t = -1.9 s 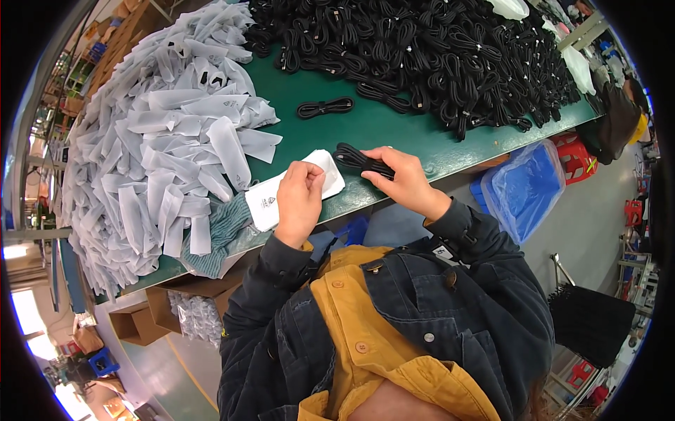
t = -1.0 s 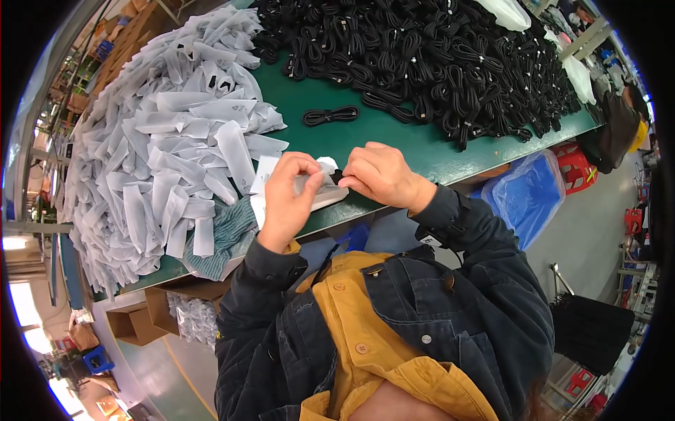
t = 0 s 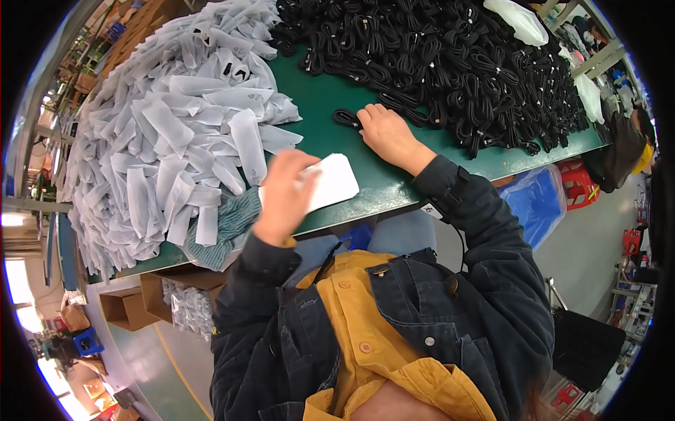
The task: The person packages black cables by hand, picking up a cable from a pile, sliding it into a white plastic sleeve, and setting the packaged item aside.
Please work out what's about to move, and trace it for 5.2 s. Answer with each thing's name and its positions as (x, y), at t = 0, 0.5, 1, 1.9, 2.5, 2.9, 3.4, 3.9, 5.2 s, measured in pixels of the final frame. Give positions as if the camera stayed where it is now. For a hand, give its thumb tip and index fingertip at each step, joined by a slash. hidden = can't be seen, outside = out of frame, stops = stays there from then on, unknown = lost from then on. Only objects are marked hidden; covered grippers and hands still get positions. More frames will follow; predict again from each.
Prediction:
coiled black cable: (354, 121) (372, 159) (366, 187) hidden hidden hidden hidden hidden hidden
coiled black cable: hidden hidden hidden hidden (391, 118) (376, 180) (362, 175) (317, 168) hidden
coiled black cable: hidden hidden hidden hidden (384, 139) (384, 139) (384, 139) (384, 139) (374, 171)
white plastic sleeve: (320, 183) (302, 192) (298, 187) hidden hidden hidden hidden hidden hidden
white plastic sleeve: hidden hidden hidden (309, 187) (304, 191) (303, 191) (303, 191) (313, 171) hidden
left hand: (310, 170)/(307, 159) (336, 181)/(332, 179) (343, 181)/(341, 181) (229, 132)/(223, 121) (339, 183)/(334, 181) (335, 179)/(331, 178) (338, 182)/(334, 178) (291, 153)/(295, 154) (334, 180)/(331, 179)
right hand: (366, 134)/(362, 121) (379, 168)/(372, 153) (369, 186)/(357, 174) (403, 115)/(401, 96) (398, 134)/(406, 128) (395, 184)/(398, 175) (378, 184)/(366, 174) (342, 180)/(336, 151) (390, 180)/(376, 161)

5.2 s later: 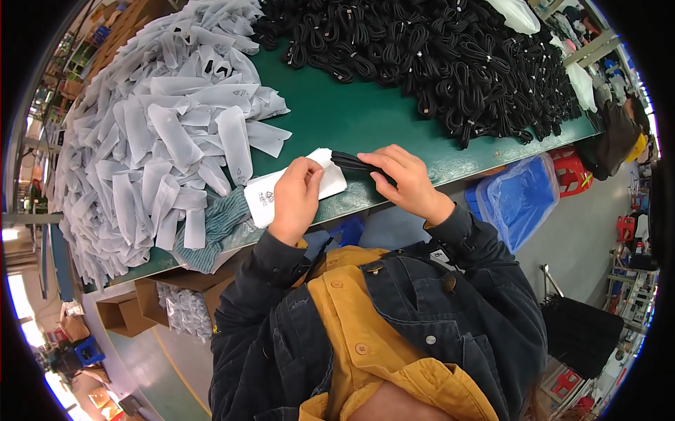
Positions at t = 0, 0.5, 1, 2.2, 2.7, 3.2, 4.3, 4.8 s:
coiled black cable: (361, 165) (353, 178) (333, 173) (286, 125) (285, 133) hidden hidden hidden
coiled black cable: hidden hidden hidden hidden hidden hidden (342, 126) (364, 159)
white plastic sleeve: (289, 188) (287, 189) (293, 174) (300, 144) (302, 154) (299, 145) hidden hidden
white plastic sleeve: hidden hidden hidden hidden hidden (304, 185) (290, 189) (288, 190)
left hand: (320, 176)/(317, 174) (318, 180)/(317, 178) (316, 166)/(313, 164) (271, 101)/(279, 105) (269, 106)/(281, 108) (246, 101)/(260, 94) (327, 176)/(323, 174) (330, 176)/(326, 174)
right hand: (378, 173)/(362, 154) (375, 183)/(355, 170) (350, 173)/(342, 160) (306, 133)/(292, 120) (305, 136)/(307, 126) (305, 70)/(310, 59) (352, 139)/(350, 125) (374, 164)/(373, 155)

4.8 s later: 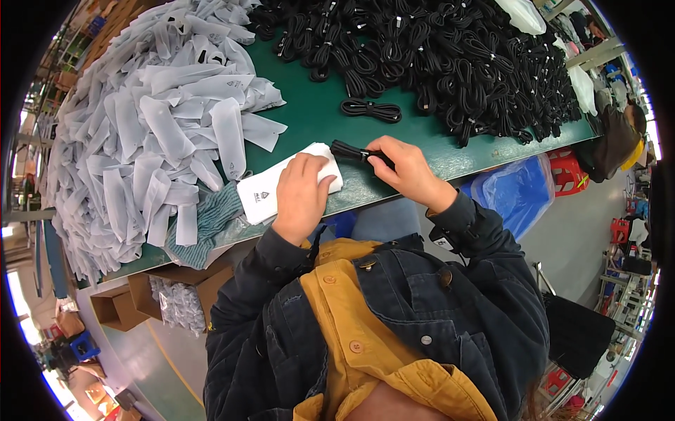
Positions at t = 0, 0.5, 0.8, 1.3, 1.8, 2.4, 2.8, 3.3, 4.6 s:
coiled black cable: (362, 155) (359, 166) (358, 181) (328, 145) hidden hidden hidden hidden hidden
coiled black cable: (370, 109) (370, 109) (370, 109) (370, 109) (368, 107) (358, 157) (358, 171) (360, 176) hidden
white plastic sleeve: (283, 185) (284, 184) (292, 171) (305, 155) (160, 77) hidden hidden hidden hidden
white plastic sleeve: hidden hidden hidden hidden (294, 180) (284, 184) (284, 184) (297, 159) hidden
left hand: (326, 171)/(322, 169) (317, 174)/(315, 172) (325, 176)/(325, 175) (300, 141)/(297, 141) (190, 113)/(188, 101) (323, 174)/(318, 171) (321, 172)/(319, 171) (326, 174)/(327, 171) (229, 205)/(222, 194)
right hand: (372, 160)/(371, 151) (370, 170)/(369, 159) (365, 177)/(360, 170) (343, 156)/(331, 136) (380, 115)/(374, 102) (374, 165)/(366, 151) (376, 175)/(367, 160) (361, 179)/(351, 163) (378, 104)/(373, 88)

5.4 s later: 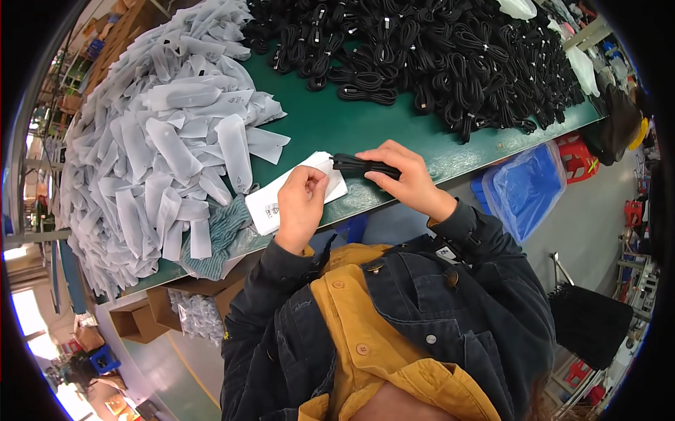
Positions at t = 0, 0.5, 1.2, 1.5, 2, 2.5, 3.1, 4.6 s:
coiled black cable: (365, 166) (359, 180) (298, 142) (300, 141) hidden hidden hidden hidden
coiled black cable: (367, 95) (367, 95) (367, 95) (367, 95) (367, 95) (360, 100) (374, 119) hidden
white plastic sleeve: (290, 194) (295, 178) (305, 179) (309, 173) (331, 171) hidden hidden hidden
white plastic sleeve: hidden hidden hidden hidden hidden (309, 185) (290, 194) (129, 126)
left hand: (324, 179)/(320, 179) (331, 183)/(328, 183) (276, 138)/(280, 139) (283, 135)/(284, 136) (297, 145)/(289, 147) (296, 168)/(295, 156) (327, 179)/(322, 180) (139, 136)/(137, 127)
right hand: (371, 174)/(363, 155) (363, 182)/(349, 164) (315, 161)/(301, 137) (308, 150)/(308, 143) (314, 127)/(317, 125) (372, 112)/(367, 90) (380, 127)/(383, 113) (380, 135)/(379, 118)

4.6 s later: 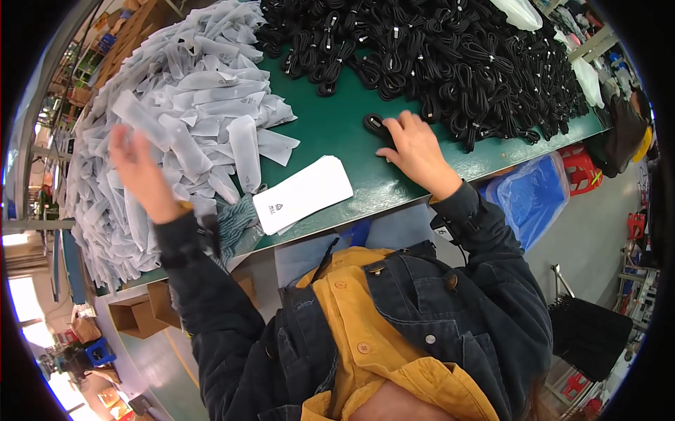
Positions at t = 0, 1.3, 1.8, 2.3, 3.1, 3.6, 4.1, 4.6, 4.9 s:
coiled black cable: (382, 128) (361, 188) (331, 168) hidden hidden hidden hidden hidden hidden
coiled black cable: hidden hidden hidden (389, 84) (374, 169) (371, 191) (343, 165) hidden hidden
white plastic sleeve: (303, 195) (296, 181) (326, 183) hidden hidden hidden hidden hidden hidden
white plastic sleeve: hidden hidden hidden (312, 190) (298, 195) (301, 183) (311, 179) hidden hidden
left hand: (152, 131)/(150, 122) (333, 187)/(331, 185) (311, 167)/(307, 164) (289, 166)/(284, 150) (327, 182)/(324, 181) (334, 188)/(332, 187) (322, 169)/(318, 167) (242, 141)/(234, 128) (337, 186)/(333, 182)
right hand: (387, 141)/(386, 125) (371, 191)/(358, 175) (347, 175)/(338, 162) (384, 92)/(391, 81) (394, 175)/(406, 180) (385, 183)/(396, 189) (350, 178)/(348, 168) (378, 121)/(377, 105) (387, 129)/(384, 112)

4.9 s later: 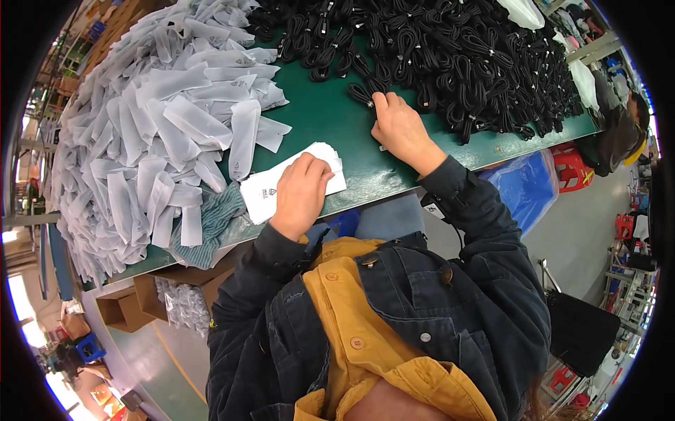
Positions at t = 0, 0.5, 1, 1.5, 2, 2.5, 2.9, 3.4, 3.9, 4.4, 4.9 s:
coiled black cable: (368, 99) (361, 136) (364, 157) (356, 181) (339, 153) hidden hidden hidden hidden hidden hidden
coiled black cable: hidden (370, 77) (370, 77) (370, 77) (370, 77) (370, 77) (371, 73) (361, 114) (361, 139) (353, 165) (389, 149)
white plastic sleeve: (285, 184) (287, 185) (287, 185) (289, 173) (313, 171) (299, 158) hidden hidden hidden hidden hidden
left hand: (327, 175)/(324, 170) (319, 175)/(315, 173) (323, 176)/(319, 174) (324, 178)/(321, 175) (317, 160)/(309, 158) (284, 118)/(291, 122) (224, 124)/(218, 111) (327, 176)/(321, 170) (322, 171)/(319, 168) (314, 165)/(311, 164) (317, 165)/(313, 164)
right hand: (380, 117)/(378, 100) (379, 146)/(374, 131) (381, 169)/(376, 151) (374, 185)/(362, 172) (349, 163)/(343, 135) (313, 152)/(311, 133) (368, 93)/(369, 79) (369, 126)/(371, 113) (370, 151)/(367, 137) (375, 172)/(358, 155) (384, 160)/(381, 142)

